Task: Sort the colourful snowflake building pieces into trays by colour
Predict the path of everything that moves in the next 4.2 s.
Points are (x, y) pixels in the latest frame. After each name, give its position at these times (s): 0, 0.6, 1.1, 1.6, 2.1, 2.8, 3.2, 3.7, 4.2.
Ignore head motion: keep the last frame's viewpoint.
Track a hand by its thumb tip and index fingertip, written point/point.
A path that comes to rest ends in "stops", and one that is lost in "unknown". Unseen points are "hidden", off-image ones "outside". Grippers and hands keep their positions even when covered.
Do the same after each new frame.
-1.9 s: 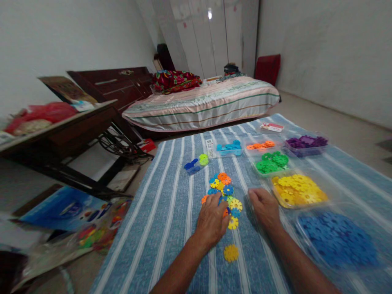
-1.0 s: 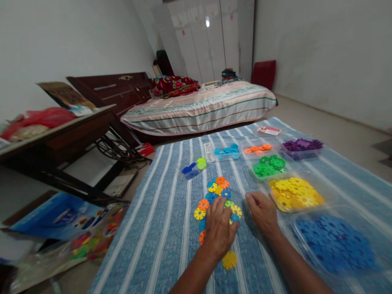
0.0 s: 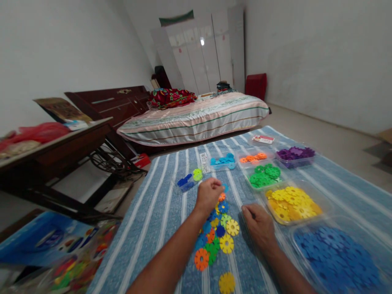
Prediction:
small orange snowflake piece: (217, 193) (217, 193) (217, 193) (217, 193) hidden hidden (233, 201) (245, 159) hidden
left hand: (223, 187)/(222, 186) (205, 205)/(205, 203) (222, 231)/(215, 215) (221, 198)/(213, 191) (231, 226)/(228, 211) (237, 207)/(233, 201) (230, 200)/(229, 206) (241, 152)/(241, 156) (225, 206)/(226, 206)

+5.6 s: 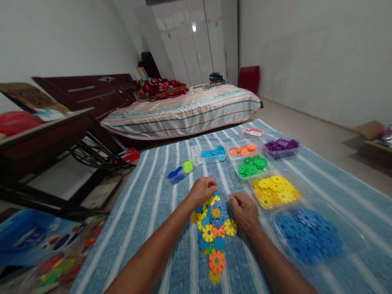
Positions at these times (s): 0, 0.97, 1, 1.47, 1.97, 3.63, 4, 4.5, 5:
left hand: (217, 189)/(217, 190) (218, 218)/(218, 213) (218, 218)/(218, 213) (221, 210)/(219, 212) (238, 199)/(239, 200) (224, 209)/(225, 208) (224, 221)/(223, 216) (221, 216)/(216, 218) (243, 199)/(245, 199)

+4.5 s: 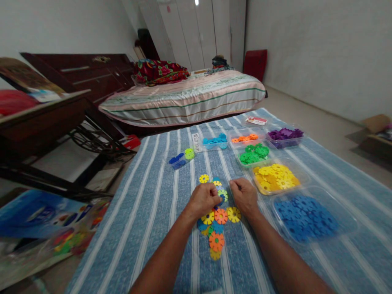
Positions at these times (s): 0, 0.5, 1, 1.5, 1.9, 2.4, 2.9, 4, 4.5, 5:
left hand: (220, 200)/(215, 201) (242, 183)/(244, 184) (231, 220)/(234, 211) (222, 194)/(218, 191) (222, 195)/(219, 189) (219, 192)/(218, 191) (259, 182)/(256, 182) (206, 216)/(205, 208) (196, 215)/(199, 210) (193, 216)/(197, 209)

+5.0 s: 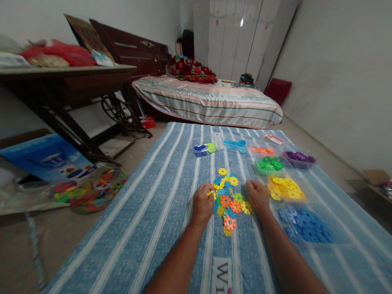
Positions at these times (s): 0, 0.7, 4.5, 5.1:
left hand: (209, 195)/(215, 190) (208, 193)/(212, 188) (235, 208)/(235, 198) (234, 206)/(233, 207)

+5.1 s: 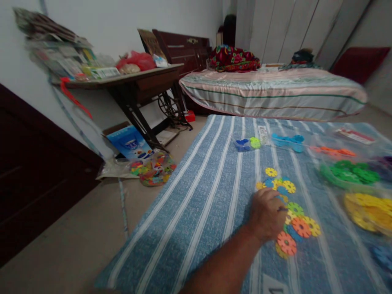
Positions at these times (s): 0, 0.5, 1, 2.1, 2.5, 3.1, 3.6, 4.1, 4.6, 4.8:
small yellow snowflake piece: (271, 172) (271, 172) (271, 172) (271, 172) (271, 172) (271, 172) (271, 172) (271, 172) (269, 164) (269, 164)
dark blue snowflake piece: hidden (260, 173) (244, 136) hidden hidden hidden hidden hidden hidden hidden
dark blue snowflake piece: hidden (265, 179) (265, 179) (265, 179) (265, 179) (263, 177) (252, 144) hidden hidden hidden
left hand: (285, 211)/(285, 213) (257, 171)/(262, 169) (240, 135)/(243, 137) (275, 218)/(281, 203) (267, 199)/(265, 197) (262, 182)/(263, 178) (251, 145)/(251, 147) (244, 134)/(243, 135) (268, 168)/(265, 168) (267, 165)/(266, 165)

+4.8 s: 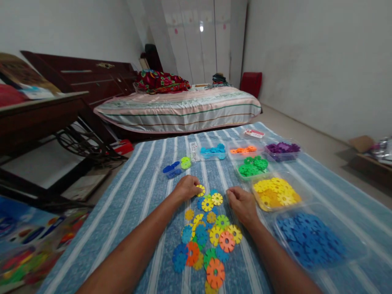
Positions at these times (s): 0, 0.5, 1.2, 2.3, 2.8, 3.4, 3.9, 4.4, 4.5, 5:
light blue snowflake piece: (187, 234) (187, 234) (187, 234) (187, 234) (187, 234) (187, 234) (191, 234) (195, 233) (192, 231) (179, 232)
left hand: (200, 191)/(199, 191) (249, 177)/(250, 172) (209, 210)/(206, 206) (218, 197)/(217, 193) (212, 198)/(212, 199) (228, 185)/(226, 184) (204, 233)/(202, 226) (199, 236)/(200, 228) (196, 234)/(197, 226) (181, 237)/(184, 226)

